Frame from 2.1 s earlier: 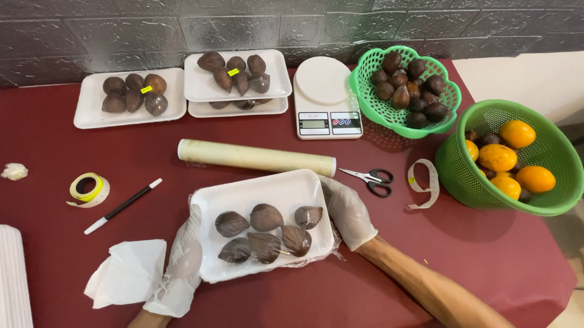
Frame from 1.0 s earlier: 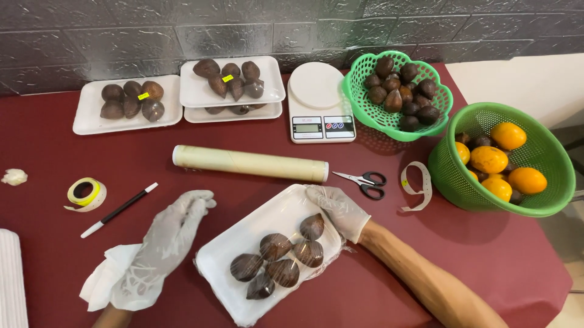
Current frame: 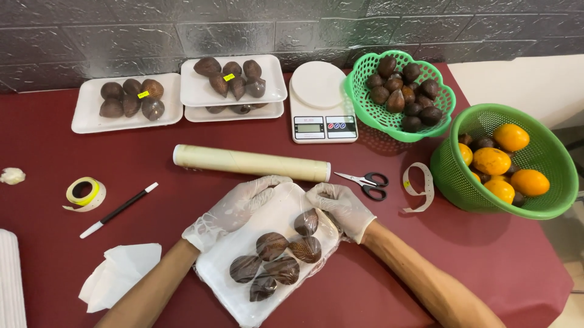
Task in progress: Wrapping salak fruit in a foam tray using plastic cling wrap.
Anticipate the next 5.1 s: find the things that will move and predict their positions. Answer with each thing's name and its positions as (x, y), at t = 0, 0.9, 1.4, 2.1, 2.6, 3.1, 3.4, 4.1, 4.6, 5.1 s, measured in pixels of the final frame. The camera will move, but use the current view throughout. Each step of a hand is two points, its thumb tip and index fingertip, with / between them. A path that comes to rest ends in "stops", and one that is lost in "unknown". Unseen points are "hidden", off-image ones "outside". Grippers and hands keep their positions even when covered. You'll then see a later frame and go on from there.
cling-wrapped white foam tray of salak fruit: (267, 253) (269, 249) (267, 253) (268, 251) (270, 243) (269, 244) (268, 240) stops
left hand: (284, 190)/(297, 179) (274, 185)/(286, 175) (275, 184)/(289, 183) (271, 183)/(287, 187) (268, 174)/(281, 181) (268, 172)/(282, 181) stops
right hand: (308, 197)/(307, 198) (307, 187)/(298, 191) (305, 193)/(300, 200) (306, 201)/(301, 194) (311, 188)/(297, 189) (311, 185)/(299, 188) (318, 181)/(316, 182) (312, 189)/(312, 185) (315, 192)/(310, 190) (319, 183)/(310, 183)

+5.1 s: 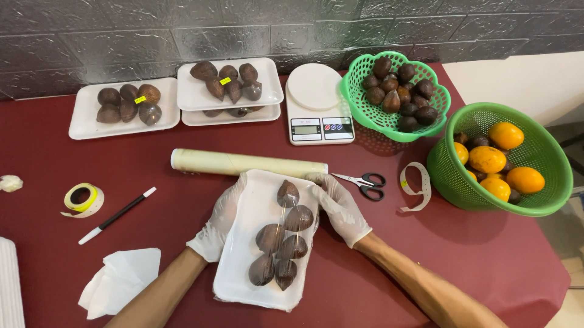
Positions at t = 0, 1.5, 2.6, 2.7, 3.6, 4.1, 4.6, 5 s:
cling-wrapped white foam tray of salak fruit: (267, 240) (267, 234) (267, 235) (268, 236) (277, 236) (286, 240) (286, 244) (288, 261)
left hand: (265, 170)/(282, 183) (252, 170)/(269, 178) (243, 175)/(258, 177) (242, 174)/(258, 177) (247, 177)/(258, 179) (253, 180)/(267, 182) (254, 180)/(265, 172) (260, 181)/(281, 186)
right hand: (315, 185)/(307, 184) (310, 183)/(305, 190) (307, 189)/(307, 184) (305, 188)/(306, 185) (319, 185)/(309, 184) (318, 183)/(309, 191) (313, 181)/(303, 172) (302, 192)/(292, 186)

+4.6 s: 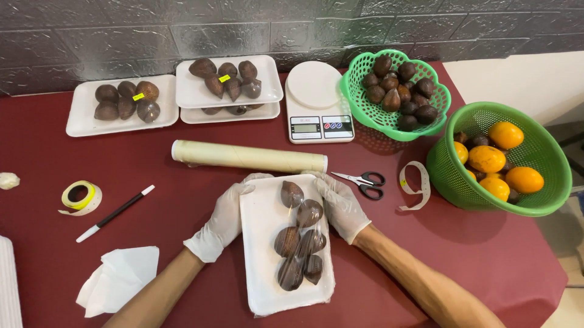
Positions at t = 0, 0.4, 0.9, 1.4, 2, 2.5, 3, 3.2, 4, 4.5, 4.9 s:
cling-wrapped white foam tray of salak fruit: (287, 243) (289, 260) (289, 251) (289, 245) (292, 246) (296, 238) (295, 253) (292, 255) (290, 243) (290, 245) (290, 249)
left hand: (255, 179)/(266, 171) (261, 180)/(281, 185) (266, 188)/(280, 181) (259, 182)/(272, 174) (265, 183)/(278, 177) (266, 178)/(276, 172) (267, 183)/(284, 187) (267, 183)/(290, 194) (259, 181)/(283, 195) (260, 183)/(282, 196) (261, 186)/(286, 197)
right hand: (314, 180)/(304, 171) (303, 191)/(293, 185) (308, 191)/(300, 197) (307, 200)/(309, 200) (301, 201)/(300, 196) (311, 197)/(296, 195) (301, 211)/(287, 216) (297, 210)/(281, 212) (308, 208)/(309, 203) (312, 203)/(311, 201) (302, 209)/(297, 206)

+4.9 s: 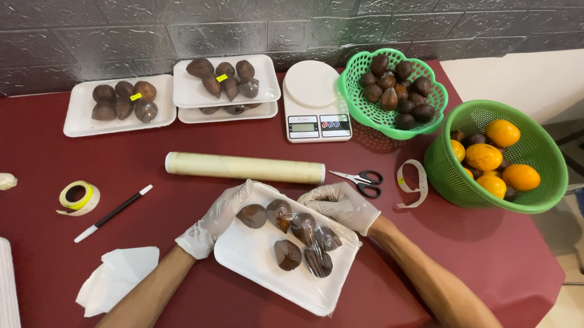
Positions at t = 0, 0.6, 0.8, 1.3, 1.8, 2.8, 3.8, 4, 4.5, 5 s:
cling-wrapped white foam tray of salak fruit: (287, 247) (290, 242) (288, 240) (283, 238) (280, 232) (282, 235) (281, 238) (280, 235) (279, 238) (275, 243)
left hand: (258, 184)/(283, 195) (256, 180)/(274, 190) (257, 177)/(278, 190) (243, 170)/(279, 196) (240, 166)/(275, 187) (240, 169)/(272, 187) (250, 185)/(274, 187) (245, 173)/(271, 184) (247, 178)/(270, 187) (245, 178)/(273, 189)
right hand: (299, 207)/(294, 204) (313, 205)/(296, 205) (307, 208)/(297, 207) (313, 188)/(299, 195) (317, 194)/(316, 191) (319, 189)/(302, 194) (315, 192)/(302, 196) (311, 179)/(301, 187) (326, 196)/(328, 200) (324, 200)/(320, 197)

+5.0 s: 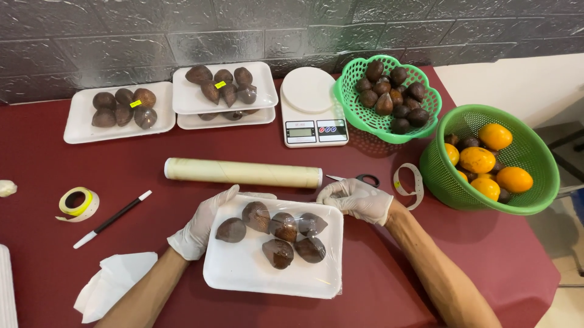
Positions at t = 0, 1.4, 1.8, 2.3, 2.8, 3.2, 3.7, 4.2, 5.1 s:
cling-wrapped white foam tray of salak fruit: (275, 246) (279, 227) (281, 227) (286, 226) (289, 231) (288, 234) (289, 236) (292, 253) (286, 260)
left hand: (244, 182)/(272, 193) (228, 176)/(260, 179) (231, 176)/(258, 177) (237, 176)/(264, 177) (240, 185)/(251, 194) (247, 184)/(267, 193) (256, 205)/(273, 208) (254, 212)/(270, 209) (272, 218)/(291, 204)
right hand: (322, 204)/(318, 201) (319, 180)/(316, 191) (333, 174)/(328, 195) (335, 175)/(326, 192) (317, 165)/(309, 189) (326, 178)/(318, 192) (322, 178)/(313, 190) (319, 179)/(309, 188) (305, 182)/(294, 186)

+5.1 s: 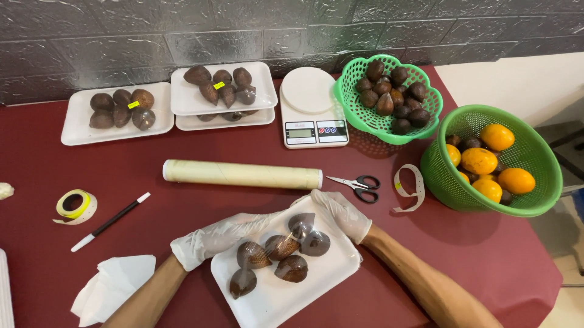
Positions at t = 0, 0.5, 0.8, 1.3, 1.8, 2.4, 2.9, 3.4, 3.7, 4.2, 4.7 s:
left hand: (272, 220)/(291, 206) (270, 215)/(289, 218) (272, 216)/(290, 217) (270, 217)/(289, 212) (274, 221)/(293, 214) (271, 218)/(288, 212) (278, 217)/(296, 208) (282, 217)/(298, 204) (279, 214)/(294, 198) (276, 211)/(289, 194) (280, 211)/(293, 191)
right hand: (306, 183)/(294, 187) (313, 191)/(315, 193) (317, 195)/(318, 194) (317, 191)/(314, 194) (314, 194)/(312, 193) (320, 191)/(315, 199) (308, 195)/(300, 200) (303, 199)/(300, 205) (307, 197)/(304, 203) (319, 201)/(320, 199) (315, 199)/(313, 191)

